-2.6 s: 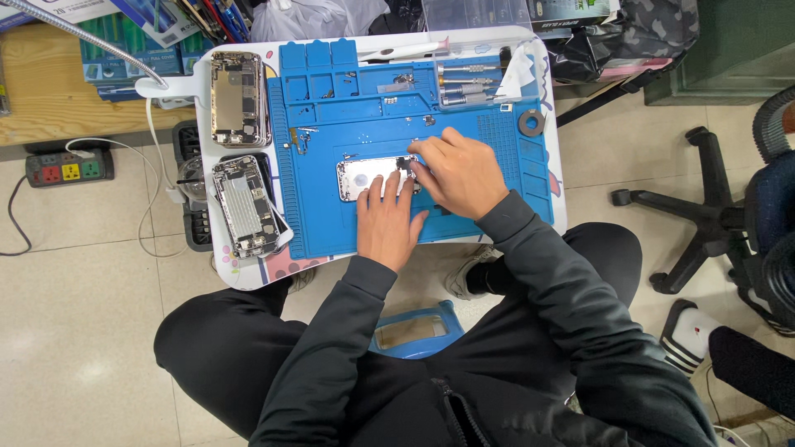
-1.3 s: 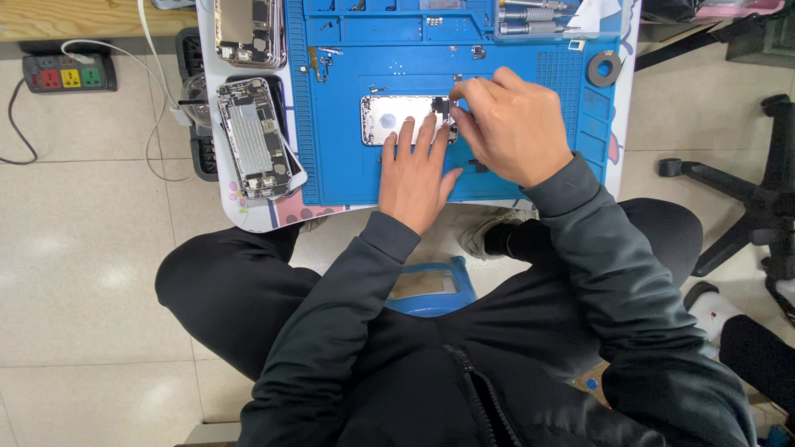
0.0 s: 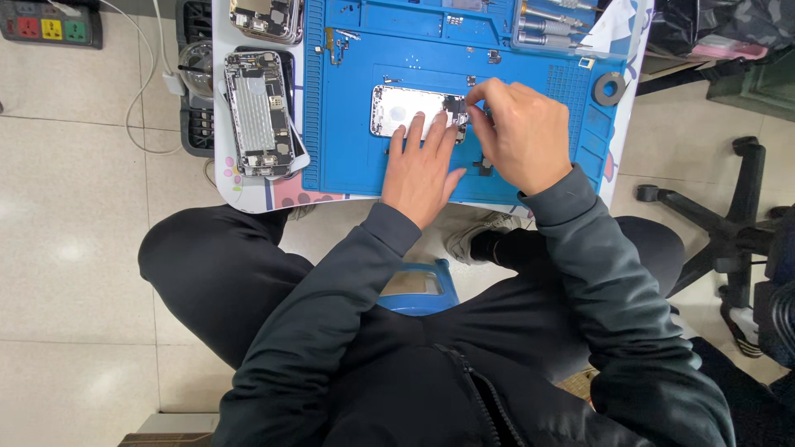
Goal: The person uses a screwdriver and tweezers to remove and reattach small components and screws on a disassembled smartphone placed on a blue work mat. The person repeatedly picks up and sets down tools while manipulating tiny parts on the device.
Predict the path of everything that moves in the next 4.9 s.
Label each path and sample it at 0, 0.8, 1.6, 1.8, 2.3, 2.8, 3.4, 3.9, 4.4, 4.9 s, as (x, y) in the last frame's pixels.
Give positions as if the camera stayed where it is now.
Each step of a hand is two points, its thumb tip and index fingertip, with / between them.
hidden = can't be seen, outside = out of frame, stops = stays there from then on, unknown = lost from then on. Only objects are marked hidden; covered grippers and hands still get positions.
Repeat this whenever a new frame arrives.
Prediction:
light blue precision screwdriver: (478, 107) (625, 116) (626, 127) (626, 129) (623, 128) (621, 127) (622, 139) (615, 135) stops
metal tweezers: hidden (546, 143) (546, 143) (546, 143) (546, 143) (546, 143) (546, 143) (544, 131) (541, 128) (535, 120)
left hand: (464, 169)/(450, 124) (472, 166)/(462, 127) (478, 166)/(463, 125) (479, 164)/(463, 124) (478, 161)/(462, 115) (478, 160)/(460, 116) (478, 149)/(463, 104) (486, 151)/(466, 107) stops
right hand: (472, 105)/(475, 101) (584, 110)/(601, 111) (592, 140)/(607, 115) (593, 140)/(607, 115) (589, 134)/(607, 114) (588, 134)/(610, 108) (577, 121)/(597, 106) (547, 140)/(556, 133) (545, 137)/(553, 129) (539, 124)/(538, 116)

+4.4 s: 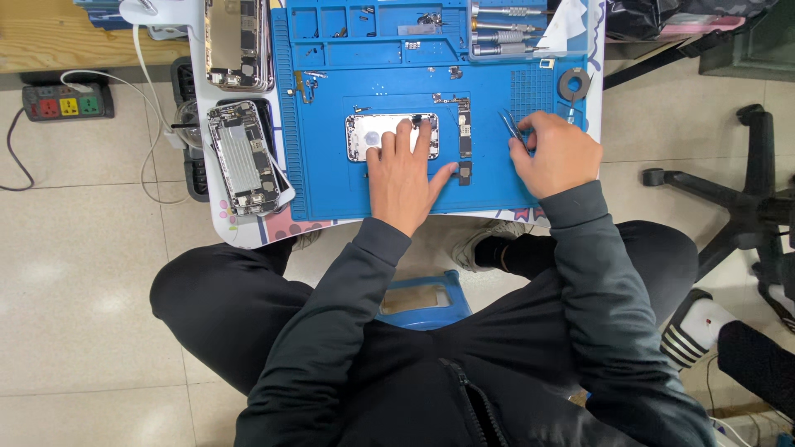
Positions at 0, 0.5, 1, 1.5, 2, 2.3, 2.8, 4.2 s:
metal tweezers: (514, 130) (505, 124) (460, 122) (456, 120) (453, 120) (450, 119) (500, 119) (515, 129)
left hand: (458, 164)/(427, 125) (460, 166)/(428, 125) (457, 166)/(426, 118) (458, 168)/(425, 118) (460, 166)/(428, 117) (461, 168)/(433, 122) (464, 166)/(432, 123) (366, 174)/(361, 172)
right hand: (517, 139)/(524, 130) (507, 128)/(504, 121) (454, 120)/(453, 110) (453, 119)/(452, 110) (451, 118)/(450, 114) (452, 118)/(450, 117) (486, 115)/(487, 105) (509, 126)/(511, 119)

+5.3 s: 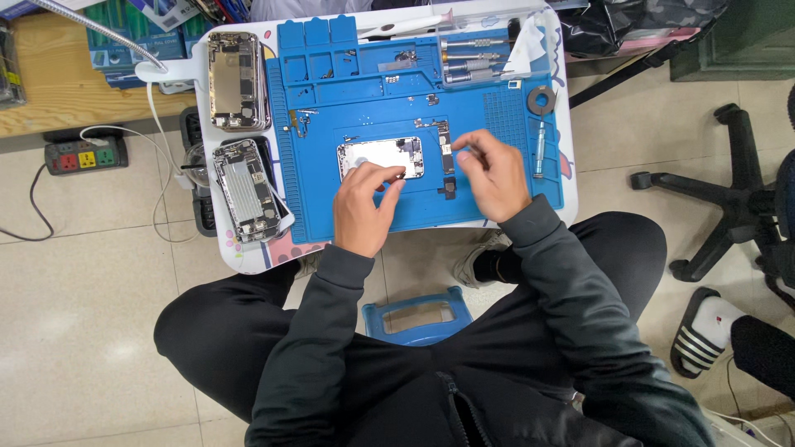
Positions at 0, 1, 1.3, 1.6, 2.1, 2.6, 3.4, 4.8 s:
metal tweezers: (472, 150) (444, 159) (439, 140) (431, 141) (425, 148) (422, 149) (421, 149) (414, 155)
small dark phone component: (400, 175) (411, 168) (411, 161) (412, 162) (412, 167) (412, 169) (412, 169) hidden
right hand: (463, 157)/(455, 152) (420, 168)/(417, 167) (415, 157)/(412, 153) (412, 154)/(411, 153) stops

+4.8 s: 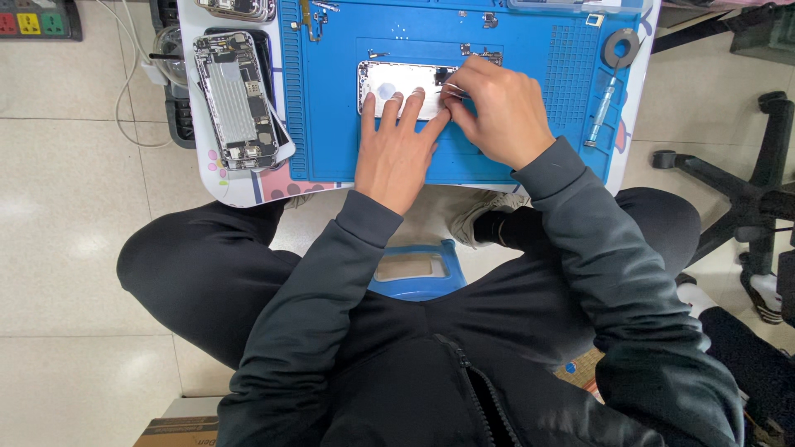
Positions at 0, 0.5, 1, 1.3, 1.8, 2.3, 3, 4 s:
light blue precision screwdriver: (602, 112) (602, 112) (602, 112) (602, 112) (602, 112) (602, 112) (602, 112) (611, 95)
metal tweezers: (457, 92) (481, 71) (470, 81) (472, 83) (523, 89) (571, 95) (560, 101) (555, 118)
left hand: (431, 139)/(444, 108) (432, 141)/(445, 110) (436, 145)/(446, 107) (444, 133)/(445, 105) (450, 128)/(444, 103) (472, 134)/(456, 73) (417, 127)/(420, 106) (374, 140)/(369, 139)
right hand: (450, 93)/(450, 94) (465, 73)/(463, 71) (450, 91)/(454, 90) (456, 89)/(459, 94) (526, 66)/(520, 64) (555, 96)/(557, 81) (540, 103)/(547, 87) (602, 98)/(616, 81)

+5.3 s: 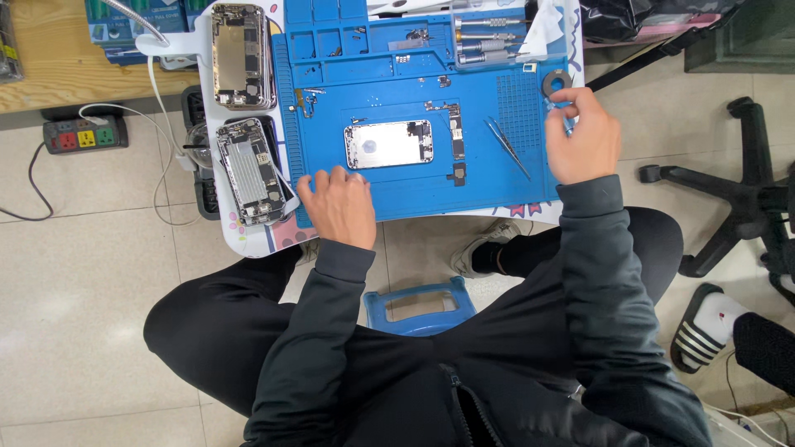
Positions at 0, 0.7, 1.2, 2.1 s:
light blue precision screwdriver: (565, 115) (528, 120) (529, 145) (507, 95)
left hand: (363, 180)/(355, 187) (362, 183)/(348, 189) (370, 177)/(361, 185) (391, 128)/(406, 137)
right hand: (561, 114)/(555, 103) (524, 121)/(521, 104) (522, 137)/(513, 127) (486, 97)/(475, 102)

